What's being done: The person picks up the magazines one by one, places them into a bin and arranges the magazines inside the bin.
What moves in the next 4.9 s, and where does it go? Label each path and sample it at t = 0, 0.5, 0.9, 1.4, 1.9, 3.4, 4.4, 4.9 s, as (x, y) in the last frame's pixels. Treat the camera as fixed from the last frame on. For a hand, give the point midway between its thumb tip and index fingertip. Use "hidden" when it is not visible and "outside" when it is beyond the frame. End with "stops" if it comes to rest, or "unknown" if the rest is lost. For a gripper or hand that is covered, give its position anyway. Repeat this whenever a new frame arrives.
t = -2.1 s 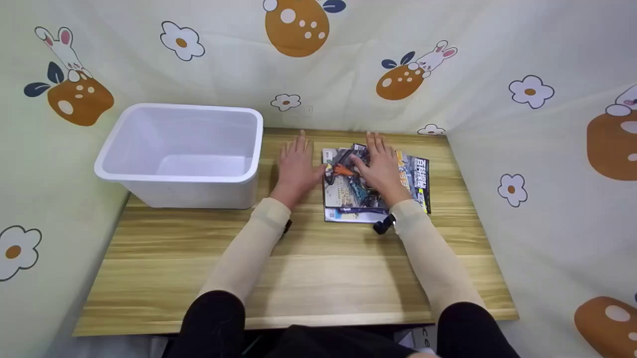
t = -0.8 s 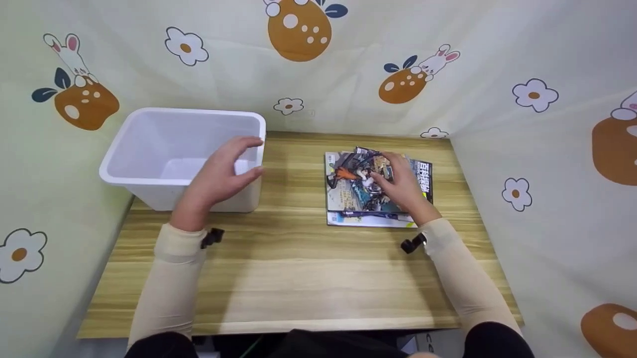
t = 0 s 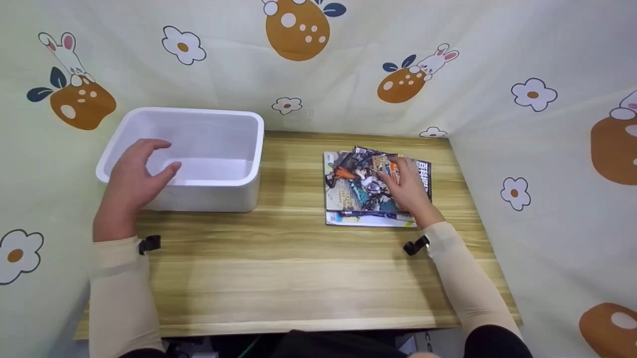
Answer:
colorful magazine with orange title: (365, 184) (365, 184) (365, 184) (365, 184) (368, 182) (371, 181) (367, 176) (362, 161)
left hand: (171, 158) (143, 152) (132, 151) stops
right hand: (381, 169) (382, 172) (387, 172) (395, 172) (399, 171) (395, 178) (394, 174) (392, 162)

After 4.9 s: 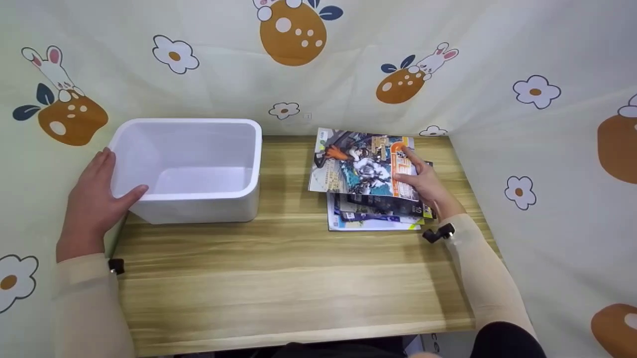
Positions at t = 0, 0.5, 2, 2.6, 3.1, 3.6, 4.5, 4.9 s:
colorful magazine with orange title: (363, 165) (351, 153) (288, 142) (261, 145) (241, 151) (223, 149) (195, 150) (187, 152)
right hand: (394, 164) (385, 153) (327, 136) (298, 136) (276, 139) (256, 137) (225, 138) (214, 142)

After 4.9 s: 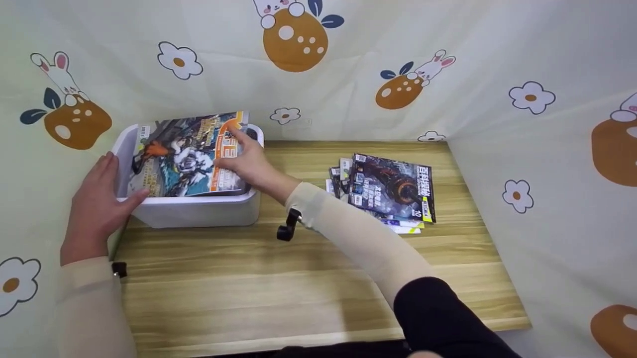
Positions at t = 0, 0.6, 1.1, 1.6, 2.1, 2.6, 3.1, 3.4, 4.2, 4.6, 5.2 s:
colorful magazine with orange title: (189, 156) (185, 158) (207, 165) (203, 166) (201, 174) (206, 179) stops
right hand: (217, 147) (210, 151) (211, 157) (204, 159) (209, 150) (222, 154) (298, 176) (343, 176) (410, 179) (420, 183) (417, 187)

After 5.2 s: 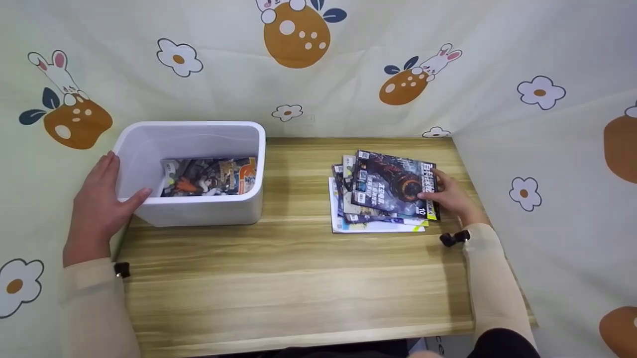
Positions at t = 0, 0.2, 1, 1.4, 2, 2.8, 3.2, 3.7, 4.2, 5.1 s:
dark magazine with white title: (394, 184) (395, 184) (396, 184) (398, 184) (400, 180) (398, 174) (393, 166) (380, 157) (366, 150) (332, 144)
right hand: (421, 184) (418, 187) (418, 187) (420, 186) (426, 178) (428, 173) (423, 166) (411, 158) (399, 149) (368, 138)

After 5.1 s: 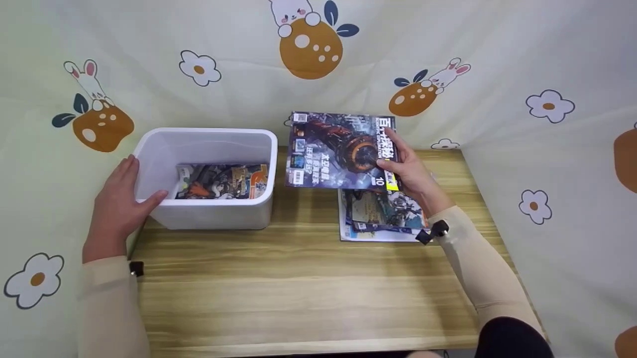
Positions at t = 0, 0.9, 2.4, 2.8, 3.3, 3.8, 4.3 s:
dark magazine with white title: (342, 150) (297, 148) (240, 150) (226, 152) (215, 154) (206, 156) (204, 160)
right hand: (377, 147) (334, 141) (273, 142) (258, 142) (244, 143) (232, 144) (228, 150)

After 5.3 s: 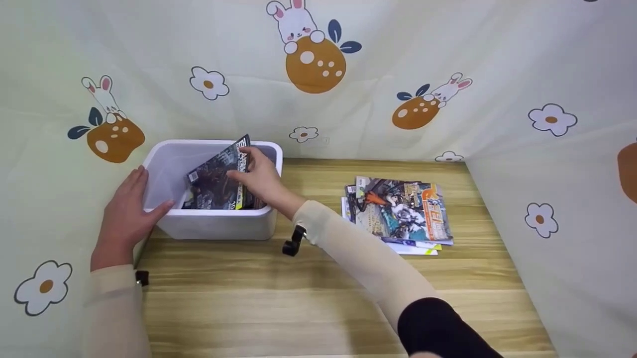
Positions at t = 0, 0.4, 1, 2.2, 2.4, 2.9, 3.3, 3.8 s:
dark magazine with white title: (217, 182) (225, 193) stops
right hand: (230, 163) (240, 161) (350, 188) (429, 205) stops

